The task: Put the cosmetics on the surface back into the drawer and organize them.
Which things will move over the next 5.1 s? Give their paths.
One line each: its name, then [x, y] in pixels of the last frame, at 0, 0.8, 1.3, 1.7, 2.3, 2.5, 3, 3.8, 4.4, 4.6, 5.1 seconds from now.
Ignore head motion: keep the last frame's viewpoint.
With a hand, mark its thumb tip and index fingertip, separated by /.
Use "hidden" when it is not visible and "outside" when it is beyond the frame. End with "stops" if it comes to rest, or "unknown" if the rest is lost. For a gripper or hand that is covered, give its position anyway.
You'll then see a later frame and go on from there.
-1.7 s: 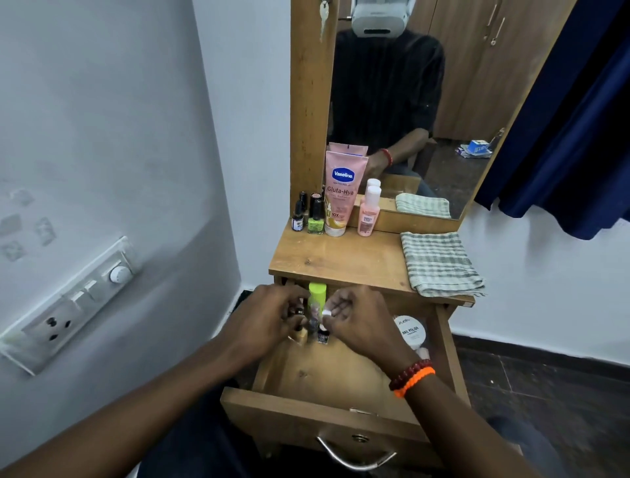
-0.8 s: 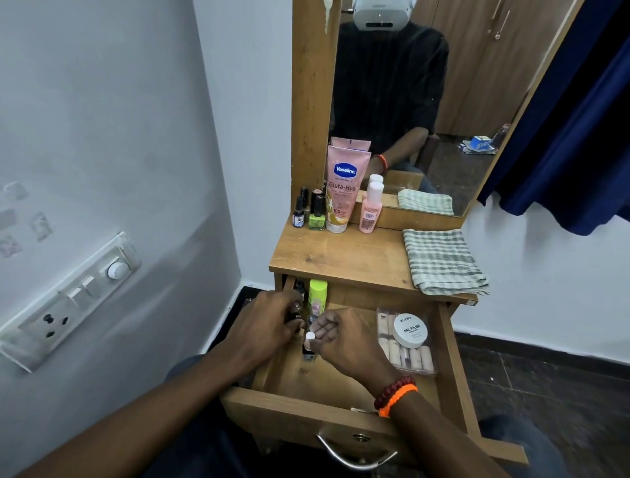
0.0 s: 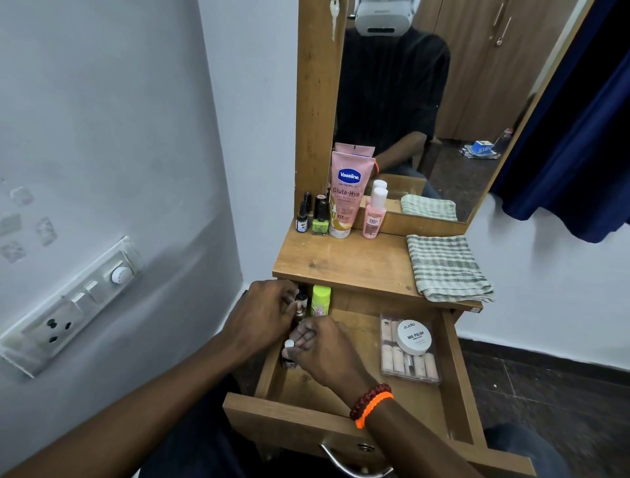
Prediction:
gold nail polish with black cap: [298, 316] [299, 331] stops
green nail polish: [321, 220] [315, 219] [314, 223] [322, 261] [316, 347] stops
small black bottle with white label: [302, 219] [304, 220] [303, 223] [298, 291] [294, 365] [293, 367] [290, 368] stops
glitter nail polish: [308, 204] [308, 204] [308, 204] [308, 204] [308, 204] [308, 204] [308, 204] [308, 204] [310, 206] [304, 208] [291, 223]
black lipstick tube: [321, 199] [321, 199] [321, 199] [321, 199] [321, 199] [321, 199] [321, 199] [321, 199] [317, 219] [315, 225] [313, 236]
left hand: [297, 301]/[298, 293] [304, 206]/[304, 205] [301, 213]/[306, 211] [302, 282]/[306, 275] [301, 370]/[306, 374] [297, 371]/[301, 373] [293, 365]/[294, 365] [285, 277]/[294, 285] [315, 197]/[315, 194] [308, 202]/[309, 205] [296, 228]/[299, 218]
right hand: [287, 350]/[292, 343] [323, 207]/[323, 208] [317, 208]/[320, 211] [324, 244]/[329, 243] [318, 330]/[324, 332] [316, 330]/[322, 334] [320, 330]/[323, 332] [320, 246]/[320, 230] [317, 206]/[322, 206] [309, 207]/[315, 208] [314, 229]/[321, 222]

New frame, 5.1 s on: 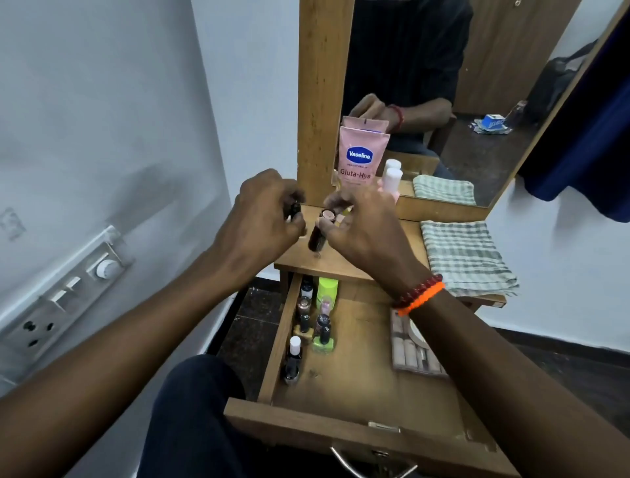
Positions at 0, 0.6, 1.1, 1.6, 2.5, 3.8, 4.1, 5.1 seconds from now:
glitter nail polish: [293, 211] [310, 371] stops
black lipstick tube: [321, 231] [315, 316] [318, 341] [315, 349] stops
pink Vaseline lotion tube: [357, 169] [357, 169] [357, 169] [357, 169] [357, 169] [405, 385] [404, 402] [399, 402]
left hand: [299, 216]/[302, 204] [313, 375]/[325, 361] [322, 375]/[327, 363] [316, 381]/[315, 365] [362, 231]/[339, 215] [360, 391]/[367, 354] [359, 390]/[366, 375] [400, 211]/[377, 209]
right hand: [320, 217]/[327, 208] [314, 320]/[316, 307] [319, 344]/[317, 336] [321, 349]/[314, 345] [383, 172]/[377, 165] [446, 373]/[434, 355] [437, 392]/[436, 367] [391, 173]/[390, 172]

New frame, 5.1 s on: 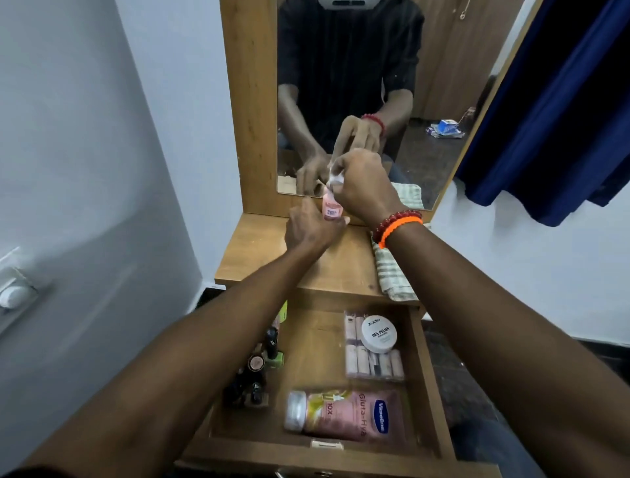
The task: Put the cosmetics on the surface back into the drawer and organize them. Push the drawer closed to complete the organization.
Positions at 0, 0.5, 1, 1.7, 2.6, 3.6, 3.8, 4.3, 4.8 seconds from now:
small pink bottle with white cap: [333, 199] [335, 243] [333, 344] [322, 320] [317, 369] [317, 369] hidden hidden hidden
wooden drawer with metal handle: [320, 392] [320, 392] [320, 392] [320, 392] [324, 391] [328, 331] [328, 321] [325, 309] [324, 310]
left hand: [347, 217]/[326, 215] [350, 267]/[328, 268] [345, 364]/[339, 353] [331, 336]/[329, 321] outside/[283, 454] [288, 331]/[298, 322] [289, 313]/[299, 296] [284, 307]/[297, 274] [287, 312]/[299, 278]
right hand: [335, 179]/[333, 178] [336, 215]/[334, 219] [327, 318]/[333, 324] [330, 315]/[336, 320] [352, 475]/[354, 464] [353, 333]/[352, 333] [352, 314]/[351, 289] [355, 309]/[351, 291] [358, 313]/[351, 298]

